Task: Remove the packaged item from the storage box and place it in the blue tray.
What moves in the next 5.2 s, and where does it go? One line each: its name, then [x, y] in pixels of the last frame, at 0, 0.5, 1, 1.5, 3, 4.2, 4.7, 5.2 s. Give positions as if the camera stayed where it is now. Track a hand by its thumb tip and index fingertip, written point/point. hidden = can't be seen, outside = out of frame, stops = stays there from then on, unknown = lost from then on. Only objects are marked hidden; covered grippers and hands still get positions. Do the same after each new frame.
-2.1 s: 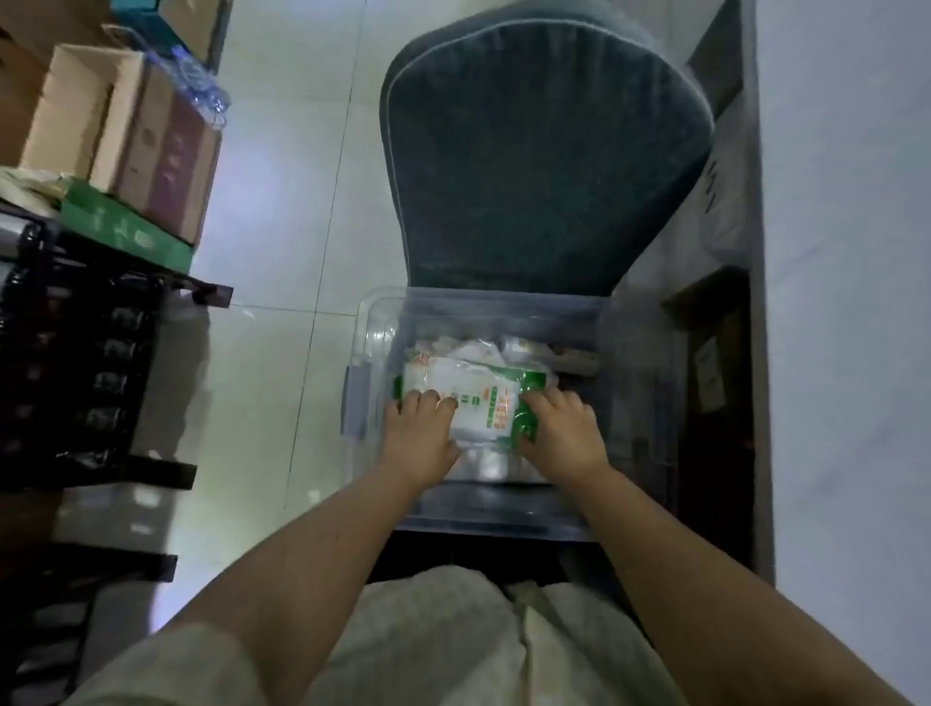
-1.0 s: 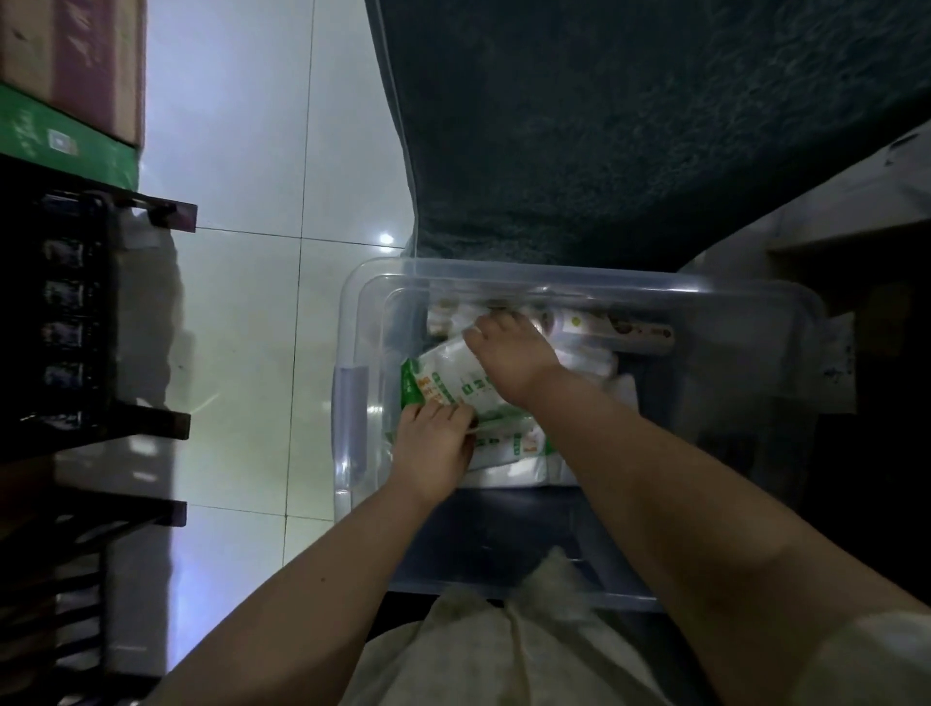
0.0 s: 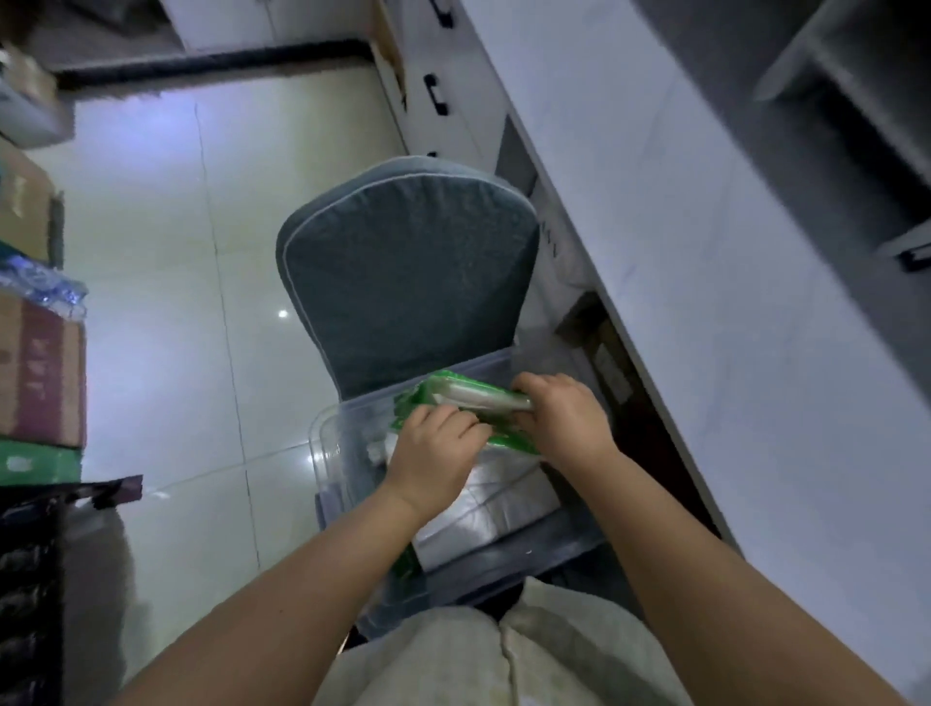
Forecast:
green and white glove packet: [468, 406] [692, 506] outside outside outside outside outside outside
left hand: [469, 442]/[480, 438] [676, 505]/[703, 496] unknown
right hand: [513, 413]/[513, 390] [740, 531]/[739, 501] unknown

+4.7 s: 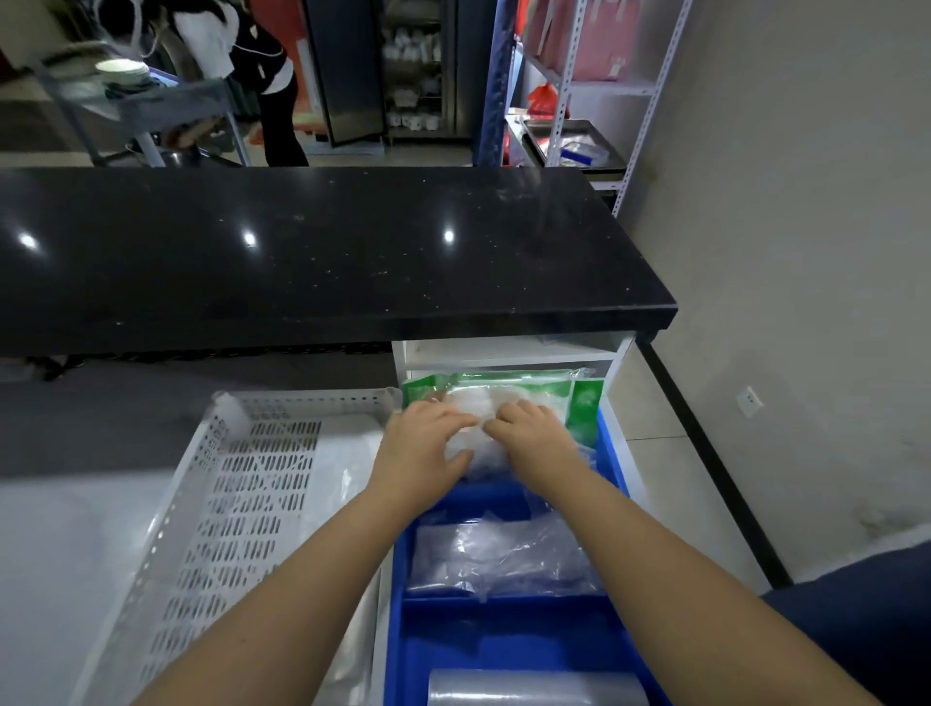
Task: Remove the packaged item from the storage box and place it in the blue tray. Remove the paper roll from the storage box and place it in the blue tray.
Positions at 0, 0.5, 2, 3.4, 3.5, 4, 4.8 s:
loose clear plastic gloves: [487, 444] [504, 464] hidden hidden hidden hidden hidden
left hand: [467, 448]/[473, 417] [480, 472]/[480, 460] outside outside outside outside outside
right hand: [526, 460]/[501, 440] [542, 472]/[532, 470] outside outside outside outside outside

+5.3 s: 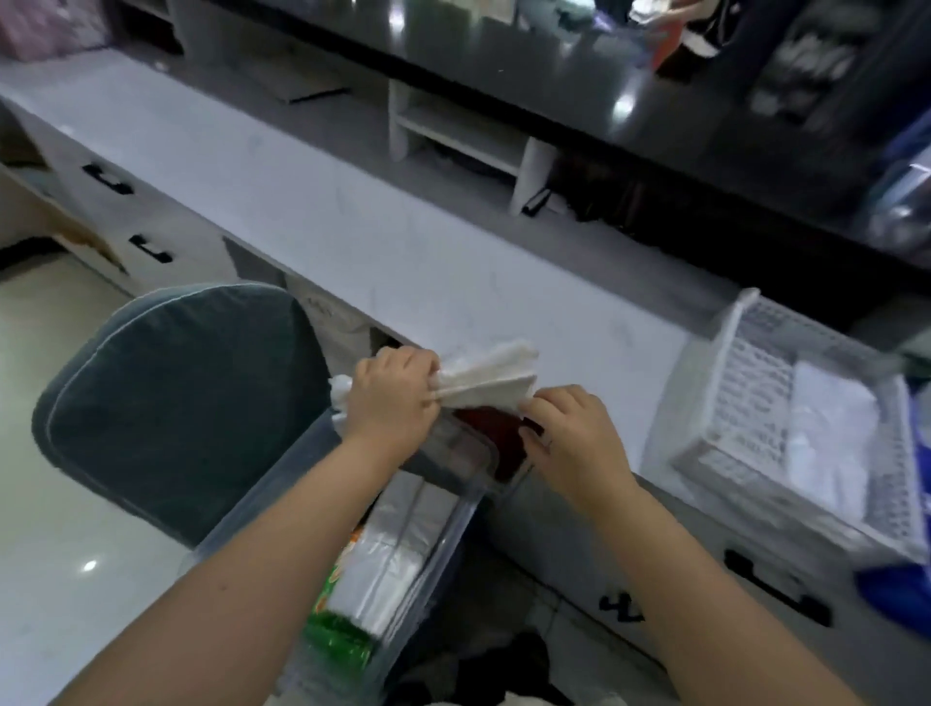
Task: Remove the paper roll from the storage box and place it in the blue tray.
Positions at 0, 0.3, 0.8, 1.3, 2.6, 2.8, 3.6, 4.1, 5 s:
short folded bundle of white bags: [439, 384] [693, 379] outside outside outside outside outside outside outside
left hand: [424, 403]/[431, 377] [661, 391]/[674, 369] outside outside outside outside outside outside outside
right hand: [530, 433]/[524, 412] [763, 479]/[769, 454] outside outside outside outside outside outside outside

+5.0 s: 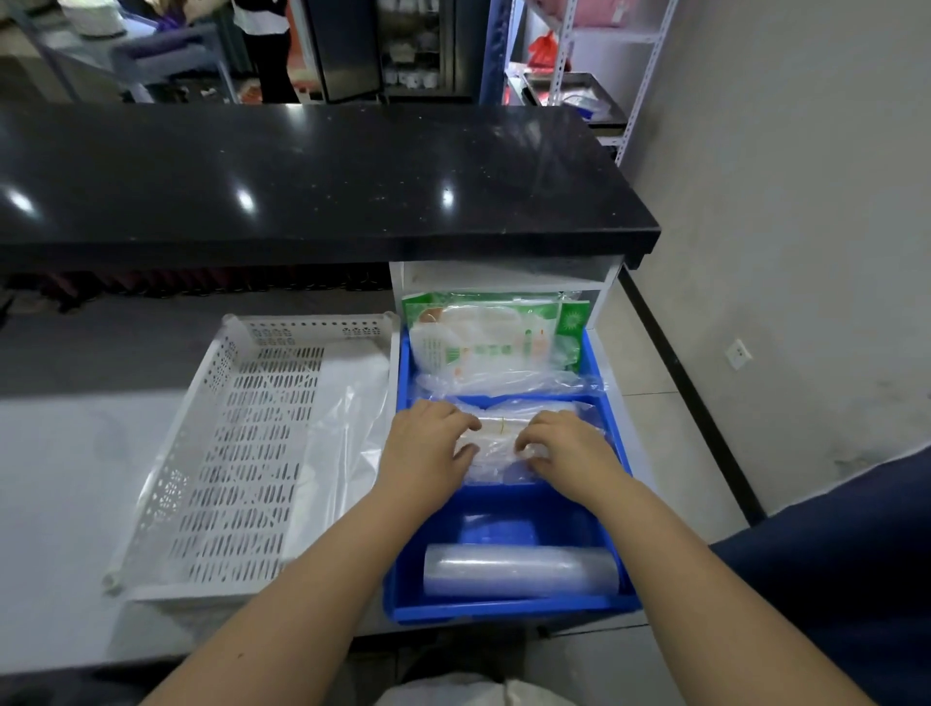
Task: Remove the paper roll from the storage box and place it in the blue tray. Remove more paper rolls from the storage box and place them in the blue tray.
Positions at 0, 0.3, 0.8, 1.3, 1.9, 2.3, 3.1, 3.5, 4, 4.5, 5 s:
left hand: [477, 446]/[477, 422] [474, 465]/[492, 439] [478, 437]/[479, 403] [245, 564]/[219, 541] outside outside outside outside outside outside outside
right hand: [527, 459]/[516, 451] [530, 459]/[516, 453] [524, 438]/[513, 415] [320, 538]/[293, 515] outside outside outside outside outside outside outside

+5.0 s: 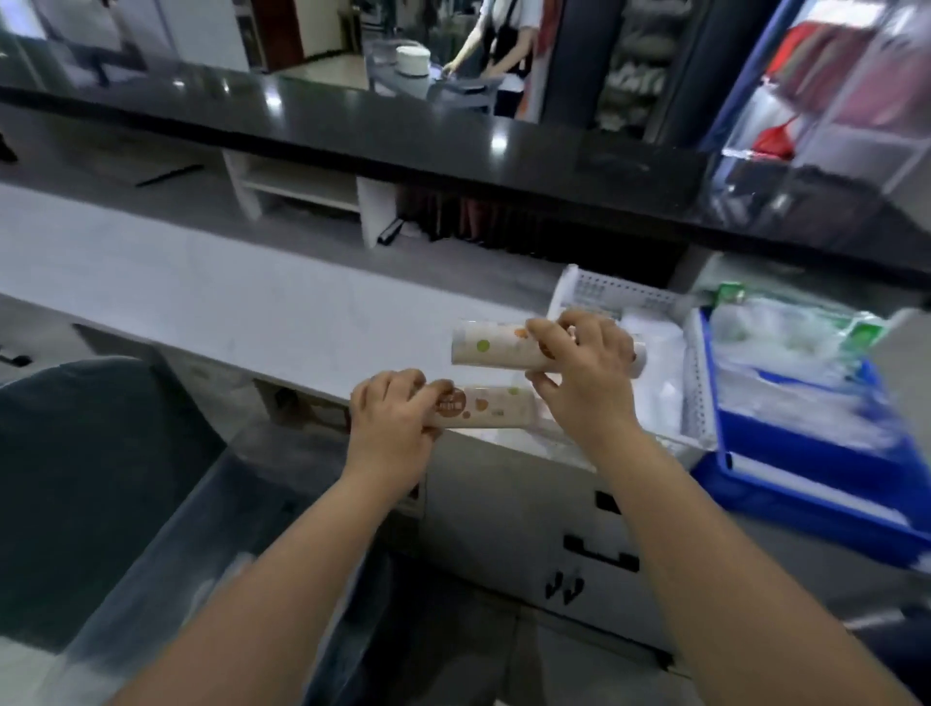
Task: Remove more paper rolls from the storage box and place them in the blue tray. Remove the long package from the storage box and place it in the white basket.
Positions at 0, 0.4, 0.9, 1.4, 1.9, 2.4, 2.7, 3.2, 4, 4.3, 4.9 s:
white roll with green dot: [545, 348] [903, 400] [866, 445] [832, 438] [889, 450] [889, 450] [889, 450] [889, 450] hidden hidden hidden
white roll with brown label: [454, 406] [711, 394] [754, 366] [767, 364] [774, 360] [760, 363] [788, 398] [841, 471] [788, 471] hidden hidden
clear cling film roll: [815, 489] [815, 489] [815, 489] [815, 489] [847, 481] [841, 472] outside [922, 449] [803, 466] [821, 473] [821, 473]
left hand: [429, 434]/[439, 387] [681, 418]/[705, 377] [727, 380]/[742, 347] [741, 379]/[758, 346] [743, 378]/[759, 341] [736, 386]/[743, 347] [761, 419]/[769, 377] [831, 485]/[828, 438] [741, 410]/[742, 378] [665, 421]/[659, 387] [245, 572]/[231, 540]
right hand: [540, 376]/[537, 332] [873, 424]/[891, 374] [842, 469]/[848, 429] [780, 452]/[771, 437] [786, 476]/[770, 444] [815, 473]/[805, 416] [918, 423]/[920, 371] [901, 446]/[894, 396] [791, 449]/[773, 401] [722, 431]/[705, 401] [339, 514]/[312, 495]

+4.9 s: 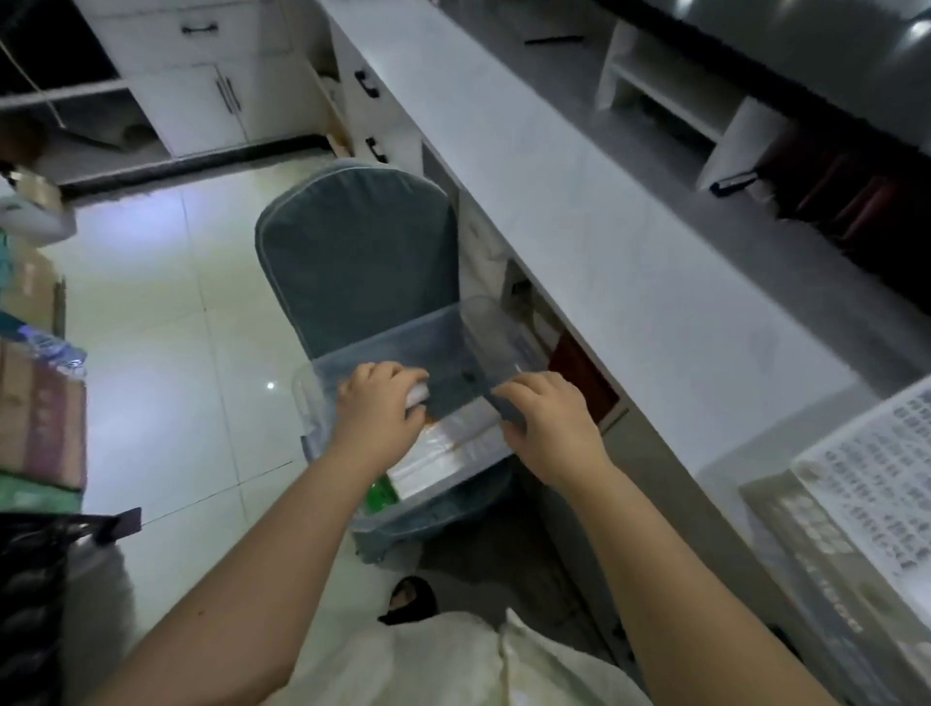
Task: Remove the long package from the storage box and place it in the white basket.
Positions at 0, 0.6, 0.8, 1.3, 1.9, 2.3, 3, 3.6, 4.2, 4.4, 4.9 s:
long white pack of folded bags: [441, 437] [441, 437] [435, 436] [430, 430] [409, 405] [396, 353] [539, 190] outside outside [927, 465] hidden
long white pack of folded bags: [454, 464] [454, 464] [454, 464] [460, 459] [466, 477] [458, 413] [593, 318] outside outside outside [877, 469]
left hand: [418, 404]/[424, 374] [406, 444]/[401, 424] [430, 443]/[415, 426] [432, 427]/[428, 420] [405, 404]/[406, 397] [391, 357]/[397, 341] [531, 193]/[544, 175] outside outside/[909, 453] [921, 402]/outside outside
right hand: [506, 419]/[496, 387] [459, 429]/[453, 415] [468, 427]/[460, 415] [466, 438]/[454, 426] [456, 449]/[446, 450] [461, 401]/[450, 393] [600, 313]/[590, 301] outside outside outside [926, 445]/outside

